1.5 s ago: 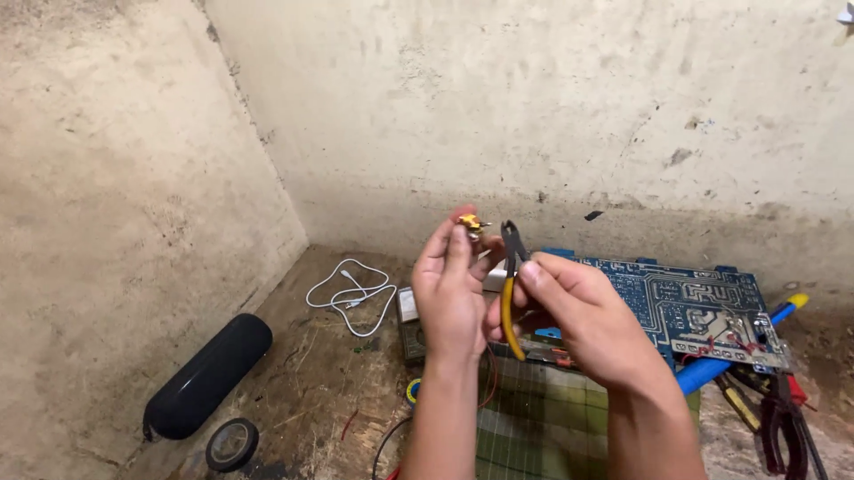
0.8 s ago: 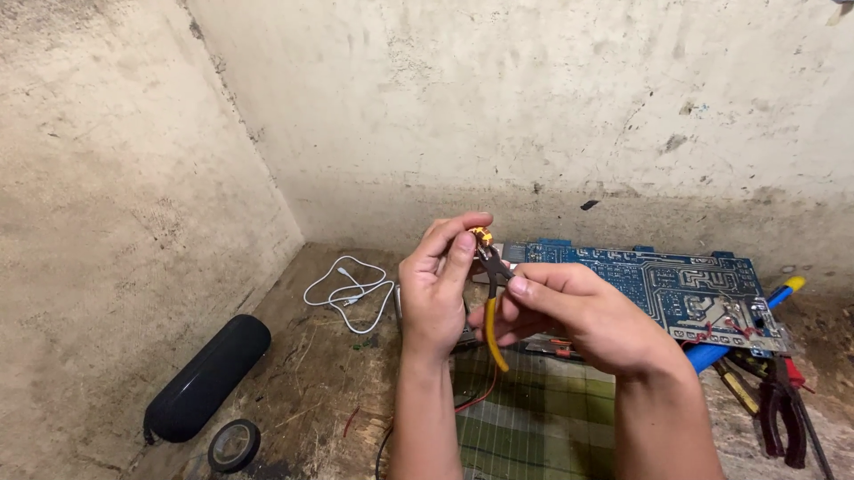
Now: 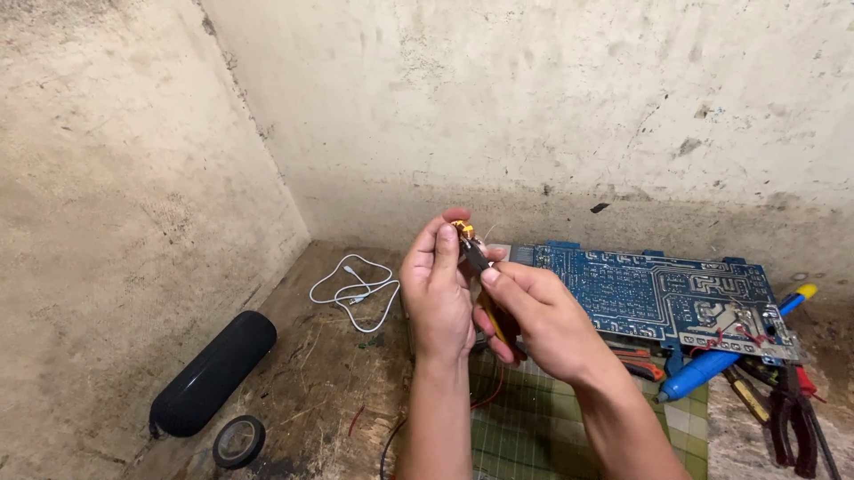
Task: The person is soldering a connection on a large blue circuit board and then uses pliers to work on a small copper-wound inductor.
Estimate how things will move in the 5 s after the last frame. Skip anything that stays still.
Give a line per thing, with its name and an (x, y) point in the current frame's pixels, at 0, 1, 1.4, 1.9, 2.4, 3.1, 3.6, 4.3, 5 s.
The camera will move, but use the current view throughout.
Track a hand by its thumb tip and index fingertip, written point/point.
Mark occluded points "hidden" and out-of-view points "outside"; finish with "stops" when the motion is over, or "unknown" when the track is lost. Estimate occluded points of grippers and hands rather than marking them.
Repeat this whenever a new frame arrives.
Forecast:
small copper-wound inductor: (463, 229) (469, 235) (465, 250) (456, 249) (444, 238) (468, 237) (481, 234) (542, 243) (527, 247)
yellow-handled wire cutters: (483, 273) (491, 288) (492, 301) (476, 303) (574, 276) (505, 281) (543, 299) (528, 394) (528, 394)
left hand: (449, 230)/(464, 214) (449, 229)/(462, 215) (454, 233)/(476, 243) (446, 233)/(458, 268) (425, 222)/(458, 225) (453, 225)/(489, 204) (477, 236)/(475, 209) (520, 250)/(528, 225) (524, 265)/(527, 218)
right hand: (486, 275)/(485, 319) (495, 270)/(507, 310) (500, 280)/(530, 318) (474, 292)/(491, 347) (587, 253)/(563, 309) (517, 273)/(533, 315) (546, 315)/(574, 321) (562, 256)/(554, 257) (547, 261)/(540, 265)

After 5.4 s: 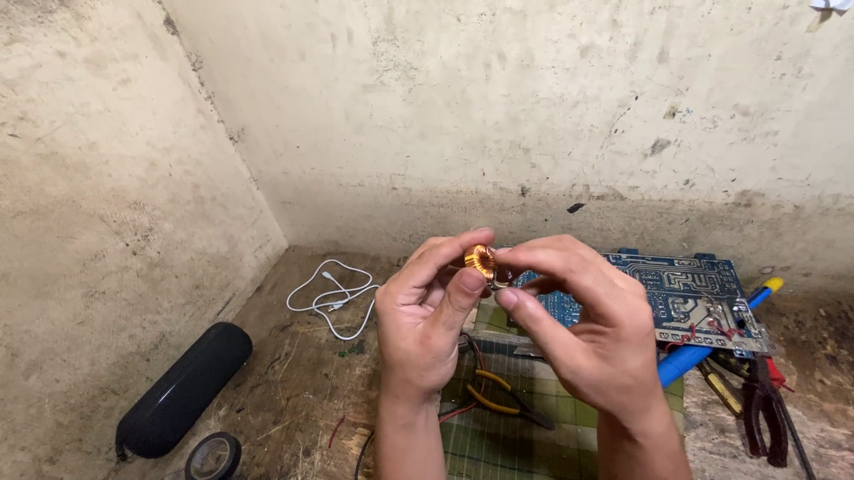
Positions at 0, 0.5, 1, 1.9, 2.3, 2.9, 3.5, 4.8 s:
small copper-wound inductor: (482, 261) (460, 253) (468, 254) (490, 265) (489, 261) (485, 262) (502, 269) (512, 251)
left hand: (478, 273)/(488, 239) (460, 262)/(467, 237) (466, 266)/(469, 235) (473, 257)/(483, 246) (485, 271)/(484, 247) (484, 276)/(474, 256) (499, 286)/(484, 280) (500, 265)/(491, 252)
right hand: (503, 291)/(501, 259) (490, 297)/(481, 266) (491, 277)/(499, 258) (522, 264)/(523, 250) (503, 273)/(515, 264) (509, 288)/(523, 281) (524, 287)/(538, 276) (536, 274)/(542, 262)

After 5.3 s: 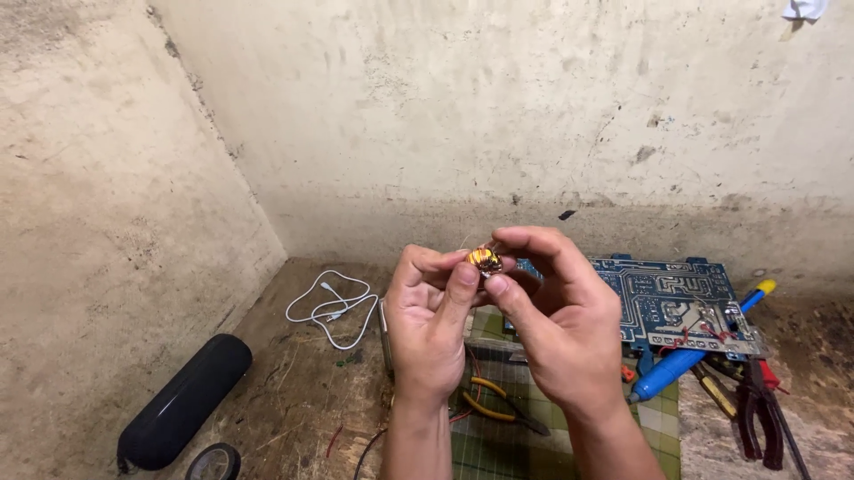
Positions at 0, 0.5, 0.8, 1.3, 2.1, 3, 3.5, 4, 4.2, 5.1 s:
small copper-wound inductor: (483, 259) (458, 251) (491, 339) (487, 338) (489, 343) (480, 340) (487, 339) (490, 344) (484, 342) (482, 344)
dark red-handled long-nose pliers: (758, 405) (758, 405) (758, 405) (758, 405) (757, 403) (524, 387) (508, 394) (513, 395) (515, 395) (519, 399)
left hand: (471, 271)/(461, 268) (448, 258)/(445, 249) (477, 326)/(482, 327) (482, 337)/(486, 330) (478, 342)/(500, 332) (464, 327)/(496, 324) (477, 334)/(501, 327) (479, 332)/(507, 337) (473, 326)/(500, 346) (469, 331)/(486, 364)
right hand: (492, 278)/(500, 238) (543, 270)/(544, 241) (542, 405)/(550, 395) (531, 410)/(542, 402) (762, 420)/(783, 434) (538, 401)/(531, 396) (534, 414)/(521, 425) (539, 413)/(526, 425) (537, 413)/(526, 423) (532, 424)/(527, 417)

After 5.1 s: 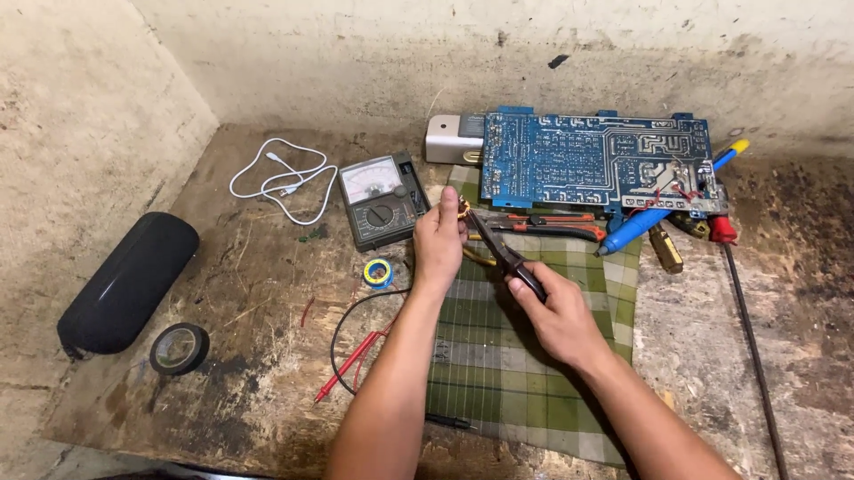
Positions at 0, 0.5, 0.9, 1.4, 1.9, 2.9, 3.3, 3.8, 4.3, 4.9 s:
small copper-wound inductor: (463, 208) (465, 209) (457, 211) (447, 214) (448, 213) (453, 222) (459, 217) (446, 213) (461, 219) (449, 215)
dark red-handled long-nose pliers: (507, 259) (509, 259) (508, 260) (485, 263) (486, 263) (492, 267) (498, 268) (481, 261) (496, 268) (479, 257)
left hand: (449, 194)/(466, 229) (451, 193)/(469, 227) (465, 198)/(469, 232) (436, 190)/(458, 217) (434, 197)/(450, 223) (439, 200)/(447, 239) (446, 208)/(457, 236) (433, 192)/(444, 230) (445, 205)/(455, 238) (437, 194)/(446, 237)
right hand: (515, 283)/(509, 277) (515, 281)/(510, 278) (515, 283)/(511, 285) (493, 280)/(499, 290) (491, 282)/(493, 293) (500, 290)/(503, 290) (502, 292)/(513, 297) (491, 274)/(482, 287) (503, 286)/(510, 294) (494, 276)/(484, 286)

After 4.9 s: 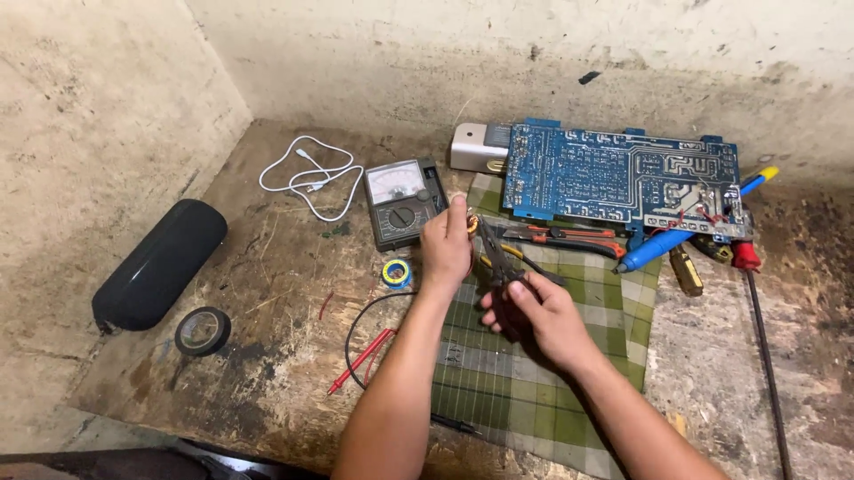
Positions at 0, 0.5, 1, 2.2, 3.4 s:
small copper-wound inductor: (472, 223) (482, 230) (473, 224) (481, 222) (546, 254)
dark red-handled long-nose pliers: (500, 267) (516, 274) (504, 269) (514, 270) hidden
left hand: (462, 202)/(467, 244) (471, 211)/(470, 247) (460, 202)/(467, 242) (468, 204)/(478, 242) (549, 261)/(548, 244)
right hand: (513, 286)/(502, 295) (517, 294)/(518, 306) (513, 283)/(505, 296) (529, 276)/(513, 297) (557, 266)/(557, 257)

